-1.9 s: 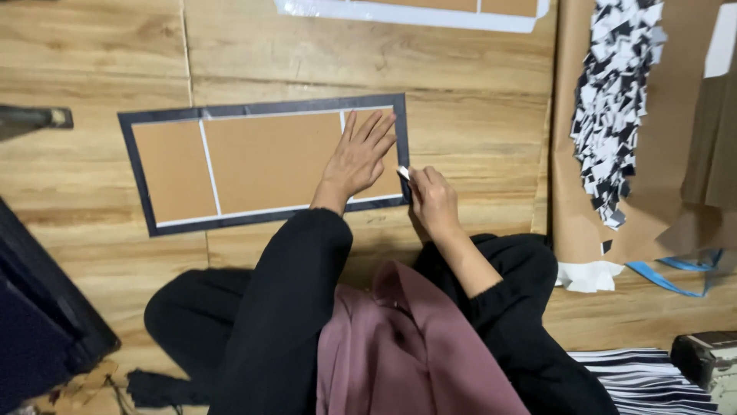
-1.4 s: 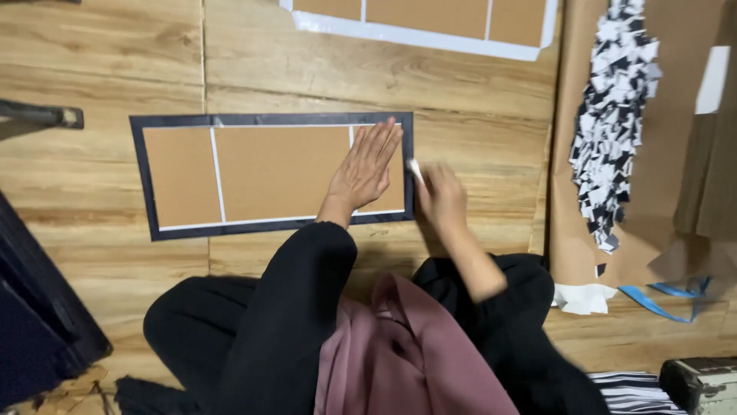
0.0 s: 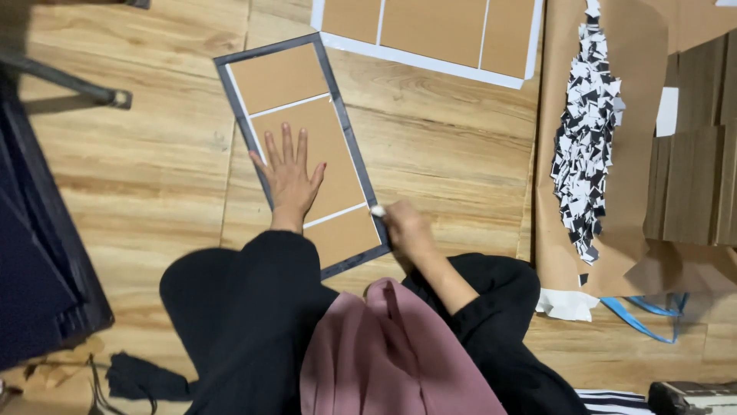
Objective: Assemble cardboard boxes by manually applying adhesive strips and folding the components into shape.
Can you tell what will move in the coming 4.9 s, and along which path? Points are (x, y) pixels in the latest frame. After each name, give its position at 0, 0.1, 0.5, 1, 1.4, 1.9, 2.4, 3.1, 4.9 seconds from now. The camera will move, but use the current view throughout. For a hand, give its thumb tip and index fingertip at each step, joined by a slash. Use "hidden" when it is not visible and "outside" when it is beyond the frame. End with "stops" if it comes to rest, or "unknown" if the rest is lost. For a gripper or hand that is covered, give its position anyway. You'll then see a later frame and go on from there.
navy-covered cardboard box panel: (306, 159) (304, 160) (315, 167) (318, 164) (319, 167) (315, 161) (310, 156) (289, 118) (69, 106)
flat white creasing tool: (380, 212) (372, 202) (338, 63) (330, 78) (320, 46) (373, 197) (382, 219) (389, 199) hidden
left hand: (324, 165)/(305, 130) (324, 164)/(305, 129) (326, 159)/(303, 120) (324, 155)/(301, 119) (324, 155)/(300, 119) (323, 153)/(302, 118) (288, 169)/(242, 168) (249, 123)/(235, 110) unknown
right hand: (384, 218)/(384, 216) (378, 206)/(375, 201) (340, 61)/(346, 68) (334, 83)/(334, 79) (323, 56)/(326, 56) (376, 200)/(371, 197) (386, 220)/(390, 201) (394, 201)/(403, 178) outside

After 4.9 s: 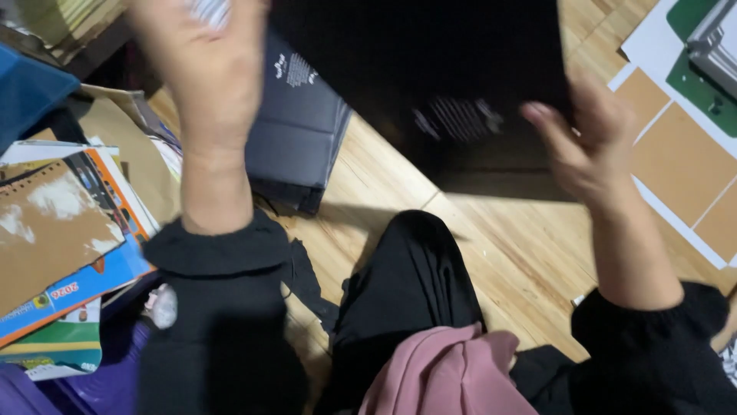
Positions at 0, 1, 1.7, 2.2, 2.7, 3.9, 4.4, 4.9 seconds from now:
navy-covered cardboard box panel: (432, 81) (306, 93) (301, 142) stops
navy-covered cardboard box panel: (689, 167) (689, 167) (688, 155) (591, 173) (567, 208) (581, 195) (566, 188) (560, 186)
right hand: (529, 107)/(543, 97) (349, 154)/(353, 164) (652, 177)/(665, 180) (530, 205)/(550, 193) (570, 259)/(607, 257) (567, 259)/(588, 239) (573, 264)/(605, 254) (540, 245)/(581, 228)

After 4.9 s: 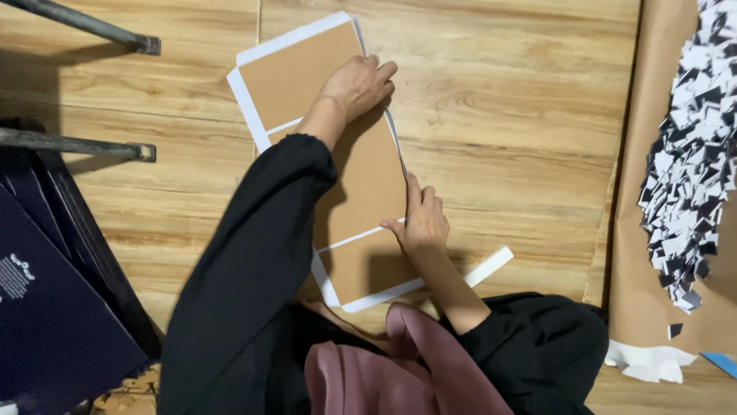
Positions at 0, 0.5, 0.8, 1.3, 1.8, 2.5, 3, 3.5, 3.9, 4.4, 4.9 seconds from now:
navy-covered cardboard box panel: (340, 167) (329, 179) (325, 183) (322, 182) (322, 184) (317, 181) (311, 183) (312, 174) (309, 172) (313, 174) (321, 186)
flat white creasing tool: (488, 266) (488, 266) (471, 281) (469, 189) (421, 234) (406, 173) (396, 169) (401, 92) (359, 81) (355, 45) (396, 236)
left hand: (368, 89)/(381, 90) (387, 209)/(402, 162) (390, 204)/(398, 167) (389, 202)/(394, 171) (381, 192)/(392, 170) (372, 191)/(387, 166) (369, 182)/(383, 148) (363, 150)/(373, 125) (363, 149)/(366, 131) (363, 148)/(371, 125) (366, 140)/(374, 108)
right hand: (382, 224)/(409, 176) (390, 229)/(404, 184) (475, 278)/(464, 262) (471, 211)/(471, 200) (428, 244)/(425, 236) (409, 192)/(414, 191) (400, 187)/(402, 184) (392, 108)/(400, 104) (359, 83)/(361, 76) (363, 55)/(361, 49) (402, 249)/(404, 252)

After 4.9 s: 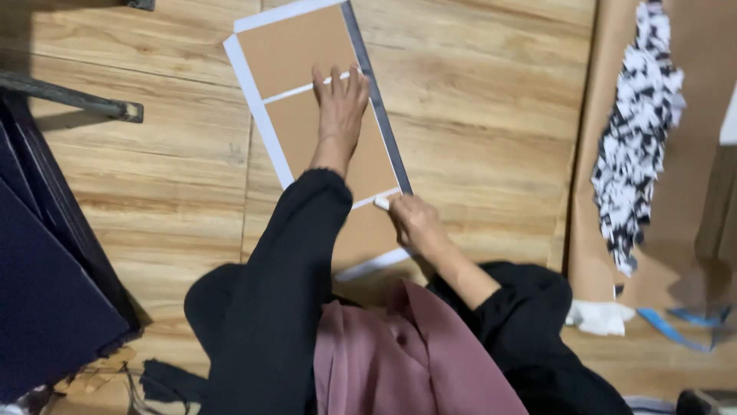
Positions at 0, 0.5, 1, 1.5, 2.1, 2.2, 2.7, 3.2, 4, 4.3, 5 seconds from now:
navy-covered cardboard box panel: (326, 141) (310, 146) (409, 134) (317, 173) (310, 169) (309, 169) (302, 172) (303, 173) (295, 175) (294, 178) (291, 179)
flat white creasing tool: (385, 204) (482, 227) (470, 222) (470, 222) (470, 222) (470, 222) (407, 151) (414, 238) (352, 137) (367, 193) (278, 79)
left hand: (360, 109)/(369, 78) (385, 168)/(389, 166) (387, 130)/(398, 98) (270, 171)/(207, 138) (325, 189)/(359, 143) (326, 189)/(358, 144) (340, 179)/(345, 148) (323, 161)/(331, 130) (317, 159)/(314, 120) (303, 139)/(307, 104) (289, 133)/(286, 127)
right hand: (394, 211)/(396, 214) (492, 233)/(501, 227) (479, 218)/(473, 193) (405, 223)/(413, 198) (409, 225)/(400, 200) (416, 217)/(414, 197) (407, 167)/(407, 162) (415, 232)/(407, 226) (345, 144)/(347, 142) (360, 188)/(365, 194) (274, 88)/(275, 82)

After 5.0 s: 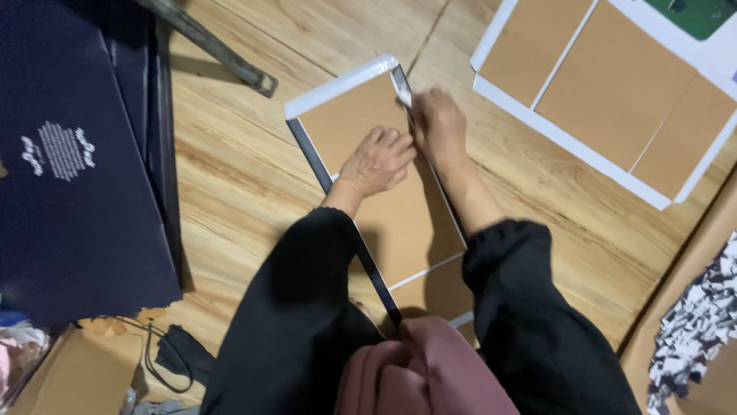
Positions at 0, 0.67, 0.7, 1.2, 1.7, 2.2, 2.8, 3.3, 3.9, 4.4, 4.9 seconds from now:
navy-covered cardboard box panel: (389, 207) (395, 206) (394, 208) (391, 204) (396, 204) (395, 205) (403, 207) (391, 203) (401, 209) (408, 211) (399, 226)
flat white creasing tool: (405, 98) (430, 112) (427, 115) (423, 131) (425, 142) (419, 77) (500, 326) (405, 92) (565, 321) (603, 337) (603, 337)
left hand: (407, 163)/(407, 155) (407, 157)/(432, 116) (406, 156)/(428, 114) (400, 145)/(420, 120) (396, 144)/(417, 117) (393, 144)/(410, 100) (411, 153)/(429, 122) (418, 190)/(402, 153) (431, 267)/(479, 232) (478, 232)/(495, 194) (473, 273)/(518, 255)
right hand: (412, 113)/(417, 110) (425, 118)/(432, 112) (426, 123)/(434, 119) (430, 144)/(437, 138) (431, 150)/(437, 151) (418, 84)/(433, 92) (509, 320)/(505, 323) (409, 97)/(417, 98) (561, 327)/(568, 308) (476, 292)/(487, 281) (510, 292)/(527, 271)

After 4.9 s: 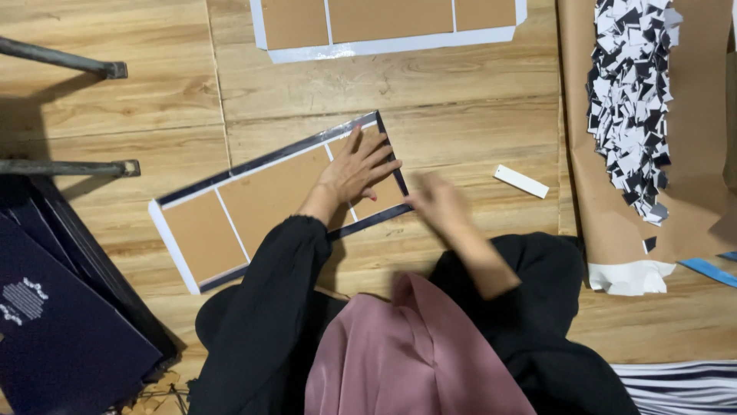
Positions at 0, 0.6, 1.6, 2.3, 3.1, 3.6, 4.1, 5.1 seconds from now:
navy-covered cardboard box panel: (282, 202) (280, 211) (278, 217) (279, 212) (301, 207) (298, 209) (295, 212) (290, 190)
flat white creasing tool: (522, 181) (355, 111) (362, 131) (386, 174) (479, 200) (489, 260) (482, 242) (472, 215)
left hand: (377, 200)/(401, 162) (377, 189)/(383, 161) (373, 191)/(368, 156) (371, 181)/(377, 145) (324, 133)/(317, 129) unknown
right hand: (413, 195)/(417, 170) (362, 117)/(361, 116) (368, 136)/(369, 135) (391, 177)/(393, 181) (469, 201)/(485, 204) (558, 181)/(480, 148) (415, 192)/(423, 170) (465, 207)/(487, 192)

